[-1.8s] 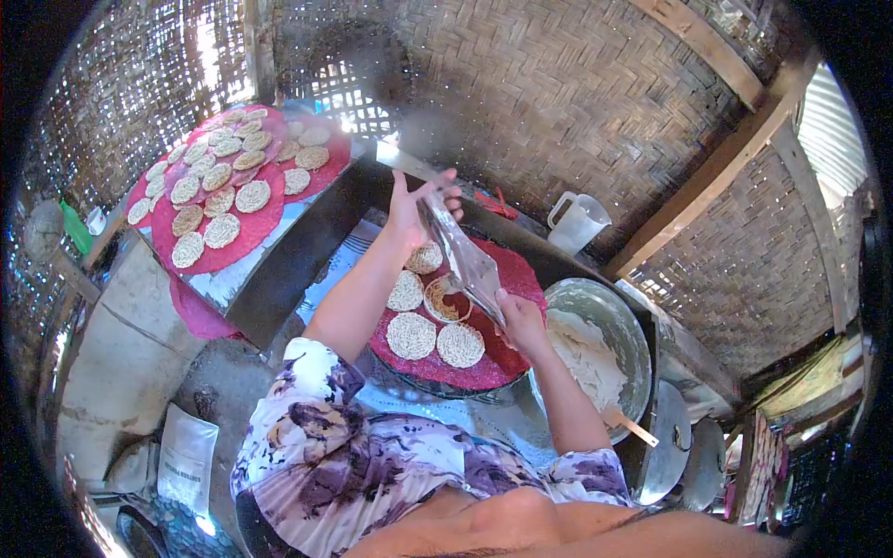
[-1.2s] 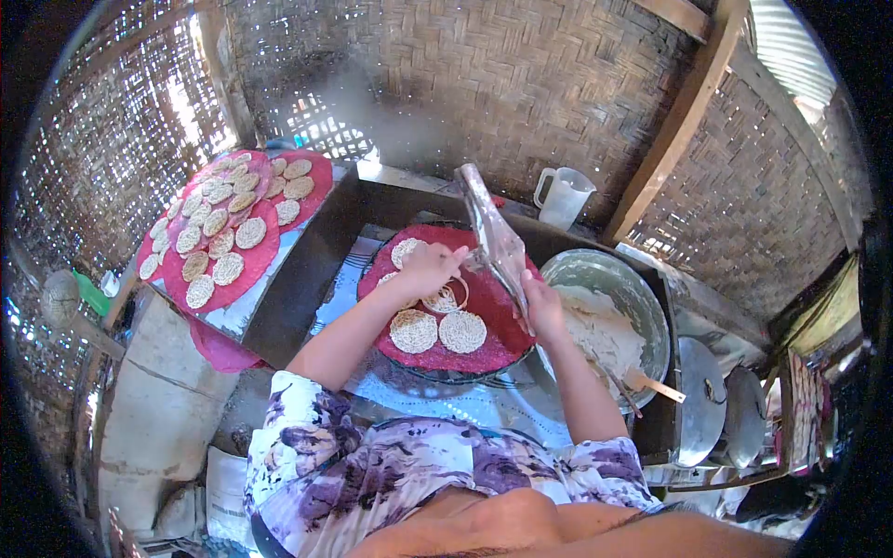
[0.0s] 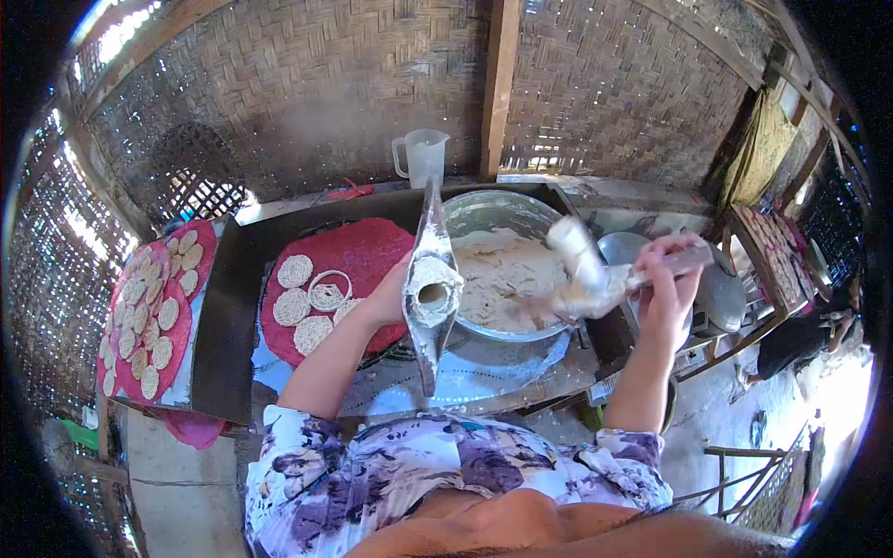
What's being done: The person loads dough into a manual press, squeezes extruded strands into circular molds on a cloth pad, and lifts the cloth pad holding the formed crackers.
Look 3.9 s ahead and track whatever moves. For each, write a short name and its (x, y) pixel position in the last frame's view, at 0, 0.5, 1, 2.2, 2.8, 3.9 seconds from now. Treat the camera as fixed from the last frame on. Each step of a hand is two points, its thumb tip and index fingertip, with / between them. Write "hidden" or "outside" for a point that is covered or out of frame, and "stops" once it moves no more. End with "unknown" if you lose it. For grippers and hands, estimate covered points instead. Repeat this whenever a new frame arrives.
wooden press base with dough cylinder: (431, 289) (356, 239) (293, 265) (279, 264) (380, 247) (430, 255)
wooden press handle with white plunger: (603, 289) (473, 226) (392, 247) (379, 261) (422, 298) (439, 315)
long narrow dough spatula: hidden hidden (548, 269) hidden (540, 254) (530, 214)
left hand: (447, 301)/(452, 276) (403, 238)/(387, 221) (319, 252)/(316, 240) (314, 262)/(307, 252) (404, 245)/(403, 235) (444, 256)/(447, 243)
right hand: (653, 252)/(678, 236) (521, 282)/(527, 260) (568, 274)/(568, 270) (552, 276)/(553, 277) (561, 269)/(556, 271) (573, 225)/(567, 200)

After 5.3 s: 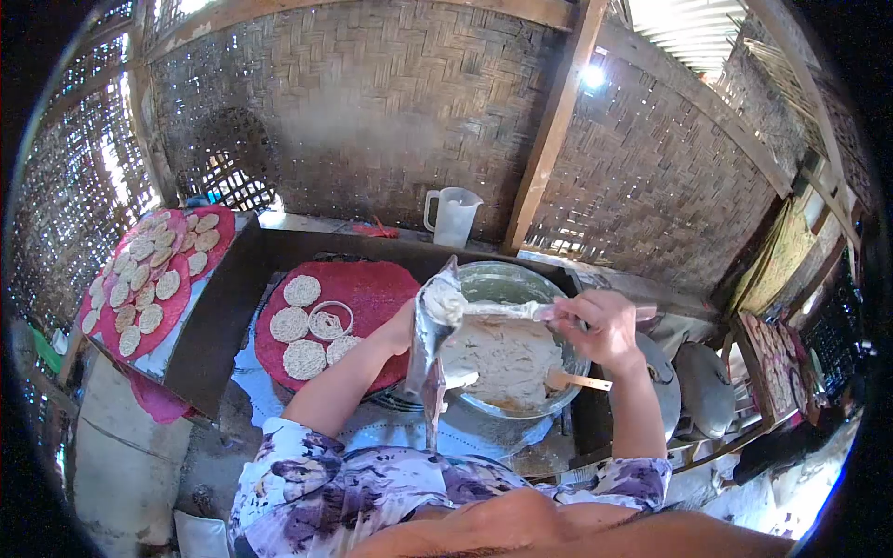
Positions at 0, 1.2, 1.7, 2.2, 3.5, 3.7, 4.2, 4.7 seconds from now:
wooden press base with dough cylinder: (437, 312) (477, 318) (473, 313) (475, 316) (423, 281) (392, 263) (380, 268) (386, 248)
wooden press handle with white plunger: (434, 382) (473, 387) (465, 377) (457, 378) (442, 362) (431, 353) (414, 352) (468, 305)
long narrow dough spatula: (537, 311) (496, 315) (521, 322) (516, 313) (540, 348) (530, 337) (480, 368) (517, 358)
left hand: (453, 318)/(464, 304) (482, 300)/(492, 306) (477, 294)/(489, 294) (487, 318)/(497, 304) (447, 304)/(448, 287) (403, 288)/(409, 278) (386, 288)/(393, 282) (431, 264)/(420, 246)
right hand: (565, 321)/(565, 307) (515, 339)/(516, 332) (526, 335)/(541, 330) (523, 327)/(534, 323) (549, 364)/(552, 357) (535, 351)/(536, 344) (492, 377)/(495, 369) (528, 375)/(529, 375)

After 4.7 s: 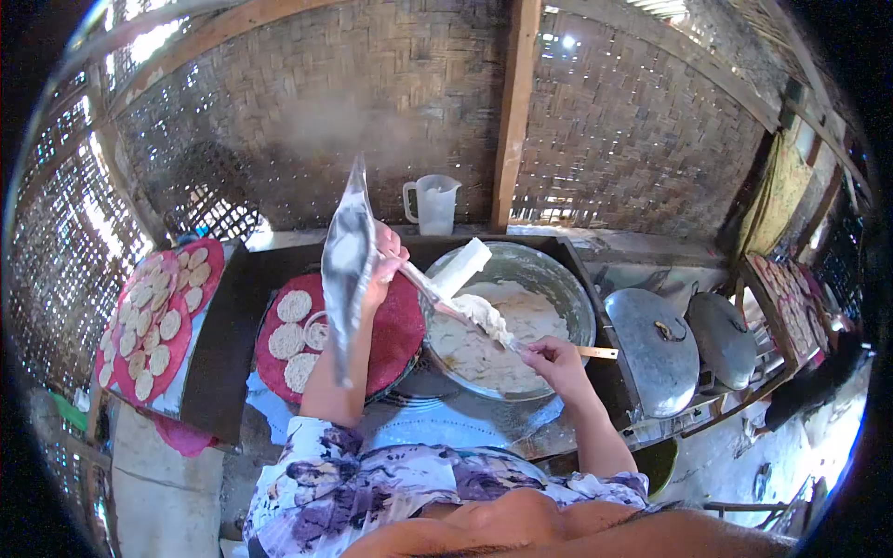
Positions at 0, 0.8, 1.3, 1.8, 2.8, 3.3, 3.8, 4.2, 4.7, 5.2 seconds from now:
wooden press base with dough cylinder: (347, 254) (360, 316) (217, 308) (287, 333) (253, 286) (295, 305) (293, 299) (311, 311) (311, 311) (280, 300)
wooden press handle with white plunger: (440, 296) (394, 290) (325, 383) (320, 312) (275, 264) (304, 276) (302, 278) (319, 292) (317, 294) (280, 278)
long narrow dough spatula: (508, 340) (535, 316) (530, 375) stops
left hand: (393, 261)/(382, 245) (350, 266)/(365, 268) (247, 361)/(245, 319) (267, 303)/(302, 310) (220, 283)/(242, 219) (232, 246)/(256, 230) (238, 248)/(257, 238) (257, 254)/(276, 250) (251, 254)/(273, 249) (288, 294)/(284, 274)
right hand: (523, 356)/(525, 355) (544, 337)/(552, 337) (396, 343)/(319, 382) (310, 345)/(319, 270) (294, 310)/(311, 306) (330, 284)/(341, 319) (323, 290)/(337, 315) (341, 302)/(358, 329) (336, 311)/(357, 330) (292, 290)/(298, 280)

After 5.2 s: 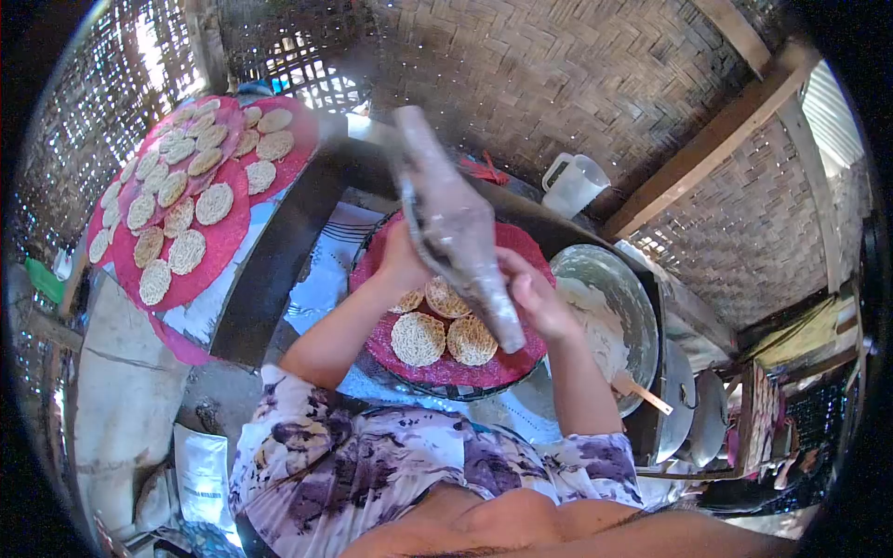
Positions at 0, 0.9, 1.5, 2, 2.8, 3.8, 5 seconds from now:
wooden press base with dough cylinder: (433, 248) (326, 312) (325, 313) (327, 317) (320, 323) (327, 309) (463, 312)
wooden press handle with white plunger: (458, 227) (289, 293) (288, 295) (288, 293) (281, 299) (289, 298) (507, 309)
white ring mold: (449, 294) (449, 291) (448, 291) (452, 291) (512, 294) (446, 349) (446, 349)
left hand: (450, 246)/(450, 216) (296, 272)/(321, 264) (319, 296)/(316, 274) (328, 297)/(319, 273) (316, 287)/(324, 271) (314, 285)/(327, 273) (476, 333)/(483, 284)
right hand: (511, 277)/(488, 245) (478, 275)/(474, 264) (464, 286)/(450, 272) (486, 280)/(490, 283) (542, 294)/(546, 296) (549, 300)/(546, 306) (533, 354)/(478, 377)

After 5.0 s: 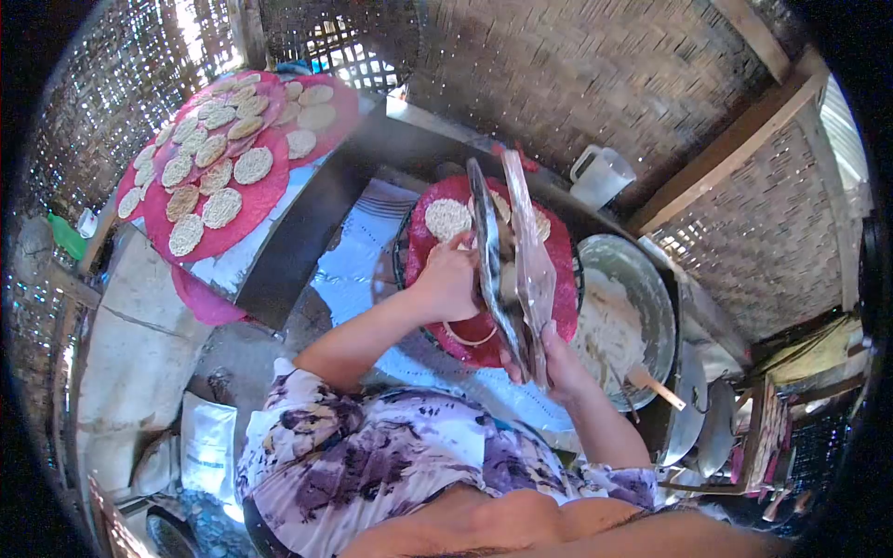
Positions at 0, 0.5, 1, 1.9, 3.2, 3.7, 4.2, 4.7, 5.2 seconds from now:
wooden press base with dough cylinder: (493, 272) (491, 303) (465, 289) (483, 288) (628, 358) (589, 339) (579, 318) (561, 307) (608, 330)
wooden press handle with white plunger: (534, 272) (519, 285) (488, 275) (498, 269) (727, 381) (640, 358) (621, 353) (611, 351) (615, 360)
long narrow dough spatula: (624, 393) (624, 393) (624, 393) (624, 393) (624, 393) (612, 363) (669, 365) (680, 368) (696, 372)
left hand: (503, 293)/(513, 247) (418, 181)/(476, 176) (387, 170)/(439, 164) (396, 149)/(464, 160) (645, 360)/(658, 325) (614, 349)/(609, 321) (598, 338)/(593, 312) (586, 328)/(579, 305) (616, 352)/(617, 311)
right hand: (557, 316)/(502, 339) (557, 308)/(536, 352) (523, 301)/(515, 337) (534, 309)/(524, 328) (761, 403)/(770, 404) (613, 385)/(614, 381) (671, 372)/(671, 372) (636, 377)/(636, 378) (700, 392)/(685, 378)

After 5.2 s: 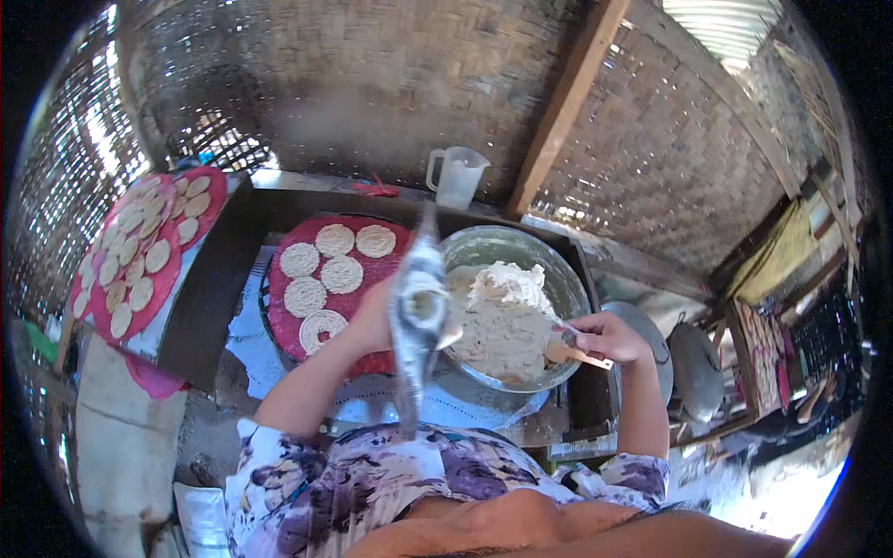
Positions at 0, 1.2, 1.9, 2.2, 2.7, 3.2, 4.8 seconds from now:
wooden press base with dough cylinder: (421, 307) (461, 312) (427, 291) (456, 312) (431, 295) (433, 263) (364, 263)
wooden press handle with white plunger: (444, 335) (427, 373) (427, 360) (424, 375) (412, 365) (448, 342) (423, 347)
long narrow dough spatula: (555, 319) (541, 318) (544, 310) (540, 319) (515, 319) (502, 307) (568, 350)
left hand: (435, 326)/(429, 286) (470, 325)/(468, 302) (439, 286)/(451, 276) (461, 326)/(458, 299) (438, 295)/(441, 288) (436, 255)/(446, 249) (399, 282)/(404, 251)
right hand: (575, 340)/(558, 332) (557, 327)/(561, 315) (570, 323)/(577, 307) (558, 326)/(565, 312) (551, 329)/(540, 319) (523, 328)/(528, 319) (547, 339)/(557, 325)

